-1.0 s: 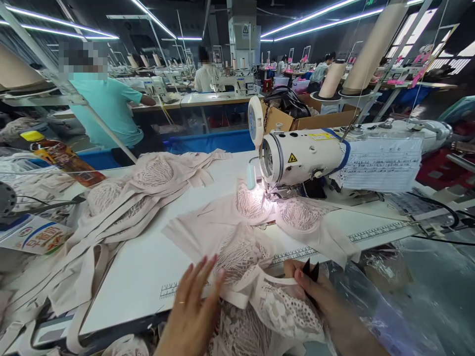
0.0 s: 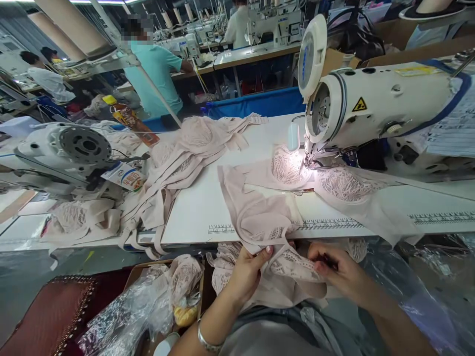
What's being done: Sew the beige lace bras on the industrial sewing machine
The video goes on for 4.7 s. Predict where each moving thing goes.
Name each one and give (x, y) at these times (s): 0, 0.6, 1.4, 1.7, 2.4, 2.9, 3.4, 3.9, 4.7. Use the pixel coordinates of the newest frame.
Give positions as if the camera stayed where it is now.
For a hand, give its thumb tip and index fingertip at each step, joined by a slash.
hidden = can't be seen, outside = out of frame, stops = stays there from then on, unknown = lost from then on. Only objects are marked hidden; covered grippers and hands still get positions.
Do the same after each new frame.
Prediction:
beige lace bra: (273, 245) (275, 246) (247, 234) (247, 234) (246, 233) (248, 233) (253, 237) stops
black and orange thread snips: (328, 262) (323, 258) (343, 264) (344, 264) (345, 267) (347, 268) (343, 258) (353, 251) (356, 250)
left hand: (275, 247)/(279, 237) (271, 245)/(273, 234) (241, 231)/(238, 217) (239, 231)/(235, 217) (239, 230)/(234, 216) (240, 230)/(236, 219) (258, 239)/(254, 230) (252, 236)/(244, 226) (252, 235)/(243, 223)
right hand: (311, 258)/(311, 269) (306, 253)/(300, 266) (319, 267)/(325, 274) (320, 267)/(325, 275) (322, 276)/(322, 275) (323, 273)/(322, 274) (323, 253)/(327, 266) (328, 240)/(325, 244) (331, 239)/(327, 245)

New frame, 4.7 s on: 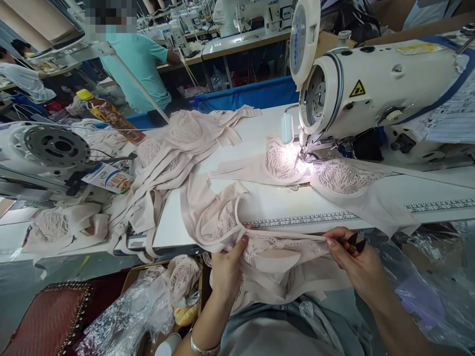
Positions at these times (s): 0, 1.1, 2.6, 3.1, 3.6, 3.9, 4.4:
beige lace bra: (246, 235) (281, 259) (286, 251) (298, 273) (315, 274) (313, 294) (303, 295)
black and orange thread snips: (354, 244) (315, 234) hidden (326, 264) (353, 259) (357, 293) (357, 273)
left hand: (247, 235)/(237, 222) (296, 275)/(291, 252) (286, 260)/(283, 253) (291, 252)/(297, 245) (295, 267)/(313, 252) (318, 289)/(319, 282) (297, 261)/(285, 269)
right hand: (328, 235)/(324, 240) (297, 226)/(302, 242) unknown

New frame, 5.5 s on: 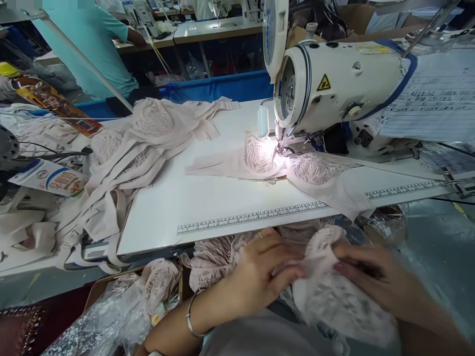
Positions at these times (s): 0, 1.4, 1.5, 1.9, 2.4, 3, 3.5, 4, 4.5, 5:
beige lace bra: (327, 282) (279, 265) (279, 263) (280, 258) (279, 257) (281, 256) (301, 278) (304, 271) stops
black and orange thread snips: (364, 269) (323, 269) (326, 268) (337, 258) (343, 248) (343, 244) (328, 269) (344, 257) (355, 254) (359, 251)
left hand: (304, 264)/(306, 252) (271, 250)/(264, 252) (266, 247)/(260, 248) (260, 244)/(256, 243) (252, 240)/(252, 243) (255, 241)/(253, 242) (313, 277)/(303, 275) (304, 260)/(295, 265) (310, 258)/(294, 264) (324, 252)/(322, 263)
right hand: (325, 261)/(340, 282) (306, 276)/(316, 280) (308, 273)/(317, 277) (316, 256)/(314, 261) (318, 240)/(330, 252) (321, 237)/(319, 240) (304, 266)/(311, 274) (318, 256)/(322, 253) (328, 246)/(341, 259) (333, 243)/(333, 246)

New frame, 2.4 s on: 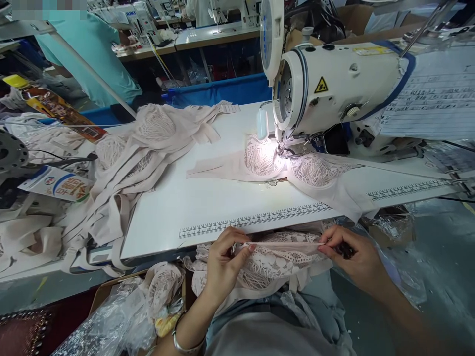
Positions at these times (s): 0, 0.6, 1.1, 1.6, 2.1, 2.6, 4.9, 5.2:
beige lace bra: (281, 260) (282, 259) (303, 281) (306, 274) (307, 275) (308, 273) (298, 259) (298, 259)
black and orange thread snips: (344, 250) (344, 246) (330, 272) (346, 259) (357, 257) (361, 253) hidden (312, 228)
left hand: (253, 243)/(253, 246) (255, 244)/(253, 245) (314, 281)/(304, 279) (305, 263)/(296, 268) (311, 261)/(295, 267) (325, 255)/(323, 266) unknown
right hand: (319, 243)/(332, 255) (322, 239)/(321, 242) (305, 269)/(313, 277) (320, 258)/(323, 256) (329, 249)/(342, 261) (334, 245)/(334, 248) (315, 245)/(305, 249) (320, 221)/(299, 217)

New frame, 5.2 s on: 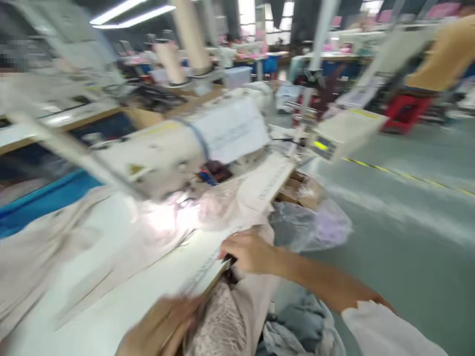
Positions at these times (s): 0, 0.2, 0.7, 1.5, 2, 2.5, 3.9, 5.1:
beige lace bra: (191, 218) (193, 218) (205, 214) (200, 217) (197, 217) (204, 215) (196, 223) (187, 230)
black and orange thread snips: (229, 260) (220, 212) (215, 198) (209, 210) (203, 213) (202, 203) (204, 213) (200, 212)
left hand: (198, 309)/(204, 292) (174, 239)/(182, 229) (180, 234)/(187, 235) (174, 235)/(182, 222) (164, 229)/(178, 223) (199, 228)/(188, 224) (169, 229)/(178, 217) (179, 232)/(196, 222)
right hand: (228, 251)/(219, 257) (218, 208)/(209, 213) (213, 197)/(208, 198) (213, 204)/(189, 212) (206, 206)/(188, 212) (197, 206)/(199, 205) (206, 204)/(191, 211) (194, 212)/(185, 219)

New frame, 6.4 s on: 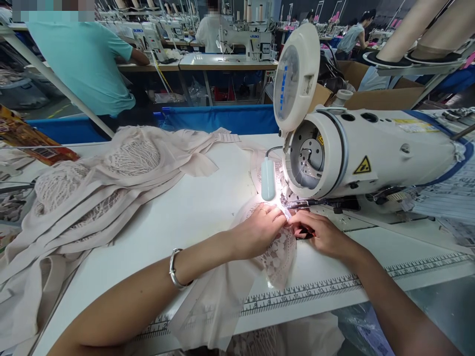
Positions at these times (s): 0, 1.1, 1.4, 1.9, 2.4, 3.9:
beige lace bra: (272, 222) (272, 220) (270, 220) (269, 215) (265, 212) (261, 204)
left hand: (272, 229)/(279, 233) (289, 242)/(284, 225) (290, 240)/(283, 228) (280, 219)/(276, 221) (272, 221)/(278, 224) (279, 229)/(276, 218)
right hand: (299, 230)/(292, 231) (313, 219)/(290, 220) (316, 223)/(290, 223) (315, 222)/(286, 217) (310, 222)/(287, 221) (312, 223)/(289, 223)

